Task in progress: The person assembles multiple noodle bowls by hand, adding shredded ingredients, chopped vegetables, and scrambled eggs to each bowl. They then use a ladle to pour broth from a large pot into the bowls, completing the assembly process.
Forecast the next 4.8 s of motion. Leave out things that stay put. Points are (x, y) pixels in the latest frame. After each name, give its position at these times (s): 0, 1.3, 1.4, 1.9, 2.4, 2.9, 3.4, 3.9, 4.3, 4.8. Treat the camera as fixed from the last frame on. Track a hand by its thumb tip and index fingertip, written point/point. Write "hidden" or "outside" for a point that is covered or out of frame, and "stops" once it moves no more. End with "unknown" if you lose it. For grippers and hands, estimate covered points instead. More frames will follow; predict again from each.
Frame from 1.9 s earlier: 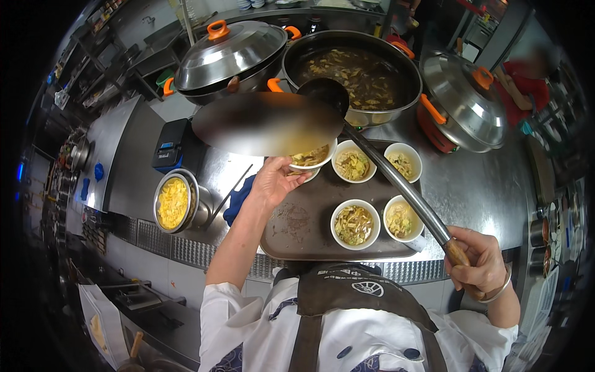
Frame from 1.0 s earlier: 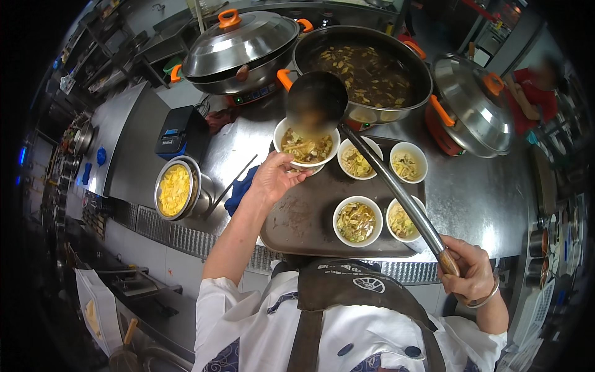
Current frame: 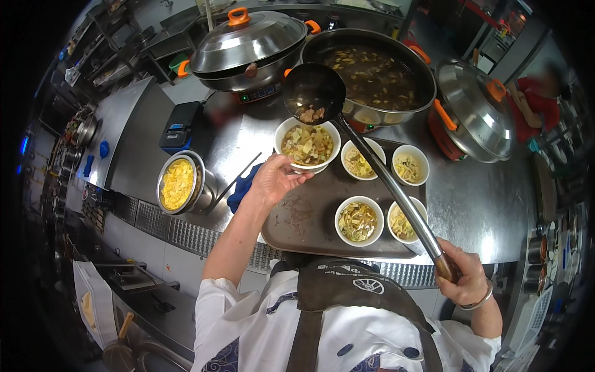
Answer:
long steel ladle with wooden handle: (379, 168) (361, 193) (360, 201) (360, 216) (358, 225) (362, 230) (360, 229) (363, 228) (389, 243) (393, 259)
white bowl of noodles: (308, 143) (296, 170) (295, 182) (295, 208) (306, 210) stops
left hand: (290, 158)/(296, 154) (282, 184)/(284, 174) (282, 197)/(283, 183) (288, 221)/(285, 210) (298, 203)/(285, 192) (305, 199)/(297, 192) (304, 199)/(297, 190) (292, 213)/(289, 209) (285, 197)/(288, 194) (312, 220)/(313, 218)
right hand: (442, 278)/(440, 240) (433, 284)/(426, 253) (431, 287)/(423, 256) (428, 287)/(419, 262) (429, 294)/(418, 268) (427, 299)/(417, 272) (424, 298)/(414, 271) (423, 298)/(416, 272) (430, 323)/(430, 298) (430, 333)/(431, 315)

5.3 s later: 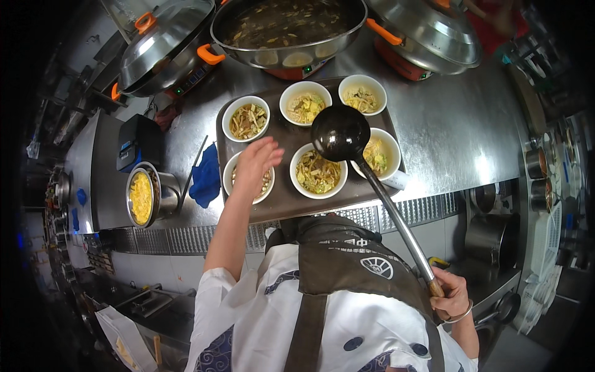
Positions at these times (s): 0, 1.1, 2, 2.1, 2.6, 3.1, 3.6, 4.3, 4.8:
long steel ladle with wooden handle: (385, 197) (347, 28) (364, 38) (366, 38) (386, 77) (381, 106) (373, 124) (405, 100) (407, 61)
white bowl of noodles: (306, 103) (293, 105) (280, 86) (281, 84) (279, 80) (281, 84) (287, 92) (302, 107) (299, 100)
left hand: (274, 146)/(274, 142) (282, 127)/(283, 115) (272, 104)/(275, 99) (272, 102)/(275, 98) (271, 97)/(274, 95) (273, 100)/(275, 97) (280, 111)/(280, 105) (296, 124)/(300, 121) (322, 118)/(320, 115)
right hand: (431, 302)/(432, 268) (385, 47)/(378, 48) (436, 70)/(412, 66) (447, 77)/(418, 69) (496, 167)/(459, 121) (459, 231)/(447, 176) (446, 232)/(443, 189) (466, 214)/(455, 158) (459, 135)/(445, 104)

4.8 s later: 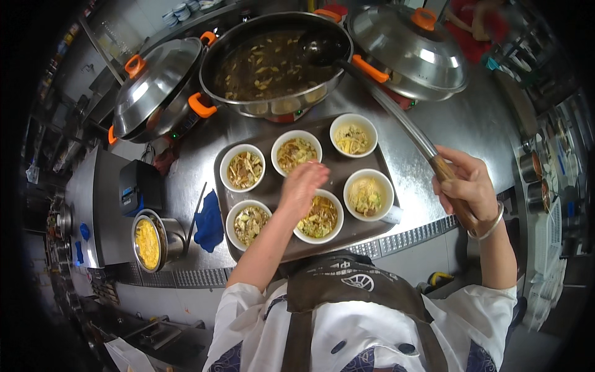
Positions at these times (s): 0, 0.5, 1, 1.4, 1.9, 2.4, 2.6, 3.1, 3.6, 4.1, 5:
long steel ladle with wooden handle: (395, 112) (365, 74) (346, 78) (343, 83) (350, 88) (364, 148) (367, 162) (376, 170) (404, 173) (429, 150) (382, 89)
white bowl of noodles: (353, 136) (354, 137) (355, 140) (316, 141) (284, 132) (277, 136) (272, 139) (279, 140) (307, 137) (354, 138) (358, 140)
left hand: (316, 165)/(314, 161) (348, 151)/(345, 143) (347, 157)/(346, 146) (304, 164)/(307, 146) (276, 154)/(281, 143) (266, 154)/(270, 145) (264, 156)/(268, 148) (269, 158)/(272, 150) (295, 157)/(301, 146) (343, 153)/(346, 148) (350, 188)/(356, 186)
right hand: (446, 186)/(433, 150) (402, 115)/(397, 94) (377, 85)/(366, 85) (392, 94)/(374, 93) (428, 118)/(397, 105) (474, 241)/(441, 191) (460, 268)/(438, 213) (441, 272)/(437, 230) (454, 276)/(450, 229) (476, 250)/(465, 202) (421, 149)/(411, 115)

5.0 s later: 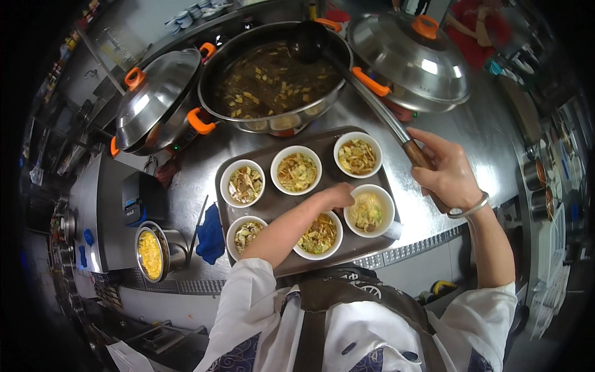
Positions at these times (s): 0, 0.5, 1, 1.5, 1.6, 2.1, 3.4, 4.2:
long steel ladle with wooden handle: (379, 107) (341, 93) (333, 108) (330, 125) (326, 131) (327, 178) (336, 88) (332, 82)
white bowl of noodles: (369, 210) (339, 198) (269, 178) (250, 155) (249, 153) (243, 154) (260, 166) (361, 196)
left hand: (350, 203)/(357, 201) (319, 205)/(327, 192) (258, 198)/(267, 176) (238, 162)/(247, 158) (236, 159)/(245, 156) (230, 158)/(239, 157) (244, 175)/(251, 169) (347, 191)/(351, 184)
right hand: (419, 171)/(410, 134) (374, 119)/(366, 107) (381, 120)/(363, 115) (409, 165)/(379, 141) (421, 180)/(386, 150) (434, 275)/(408, 215) (387, 118)/(372, 94) (412, 138)/(417, 114)

